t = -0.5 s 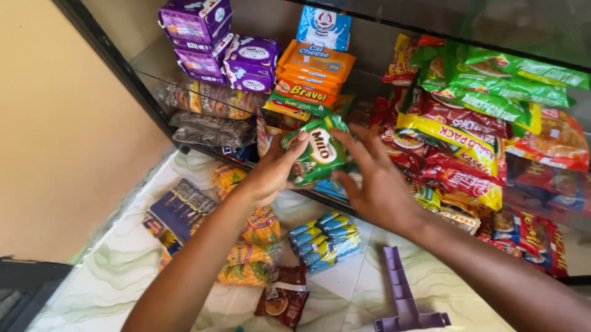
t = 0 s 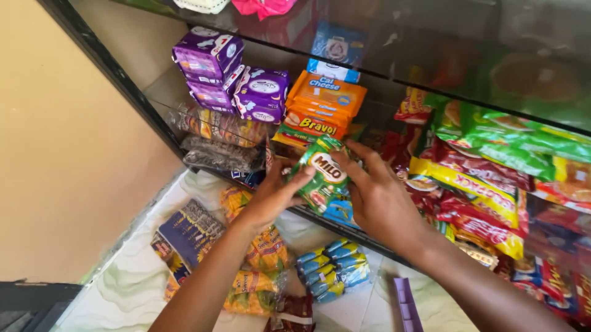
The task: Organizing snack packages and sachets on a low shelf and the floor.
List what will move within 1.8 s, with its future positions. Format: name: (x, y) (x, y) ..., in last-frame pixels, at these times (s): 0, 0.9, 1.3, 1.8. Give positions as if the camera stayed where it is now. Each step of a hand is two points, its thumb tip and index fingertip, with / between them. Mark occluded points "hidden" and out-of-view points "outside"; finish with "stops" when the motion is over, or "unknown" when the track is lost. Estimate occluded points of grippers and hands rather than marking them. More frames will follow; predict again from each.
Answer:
green Milo sachet bundle: (322, 173) (353, 136) (361, 130) (359, 127)
left hand: (309, 171)/(301, 163) (346, 136)/(318, 132) (348, 128)/(321, 129) (345, 126)/(330, 137)
right hand: (356, 188)/(335, 151) (350, 172)/(369, 138) (352, 161)/(373, 125) (346, 156)/(375, 123)

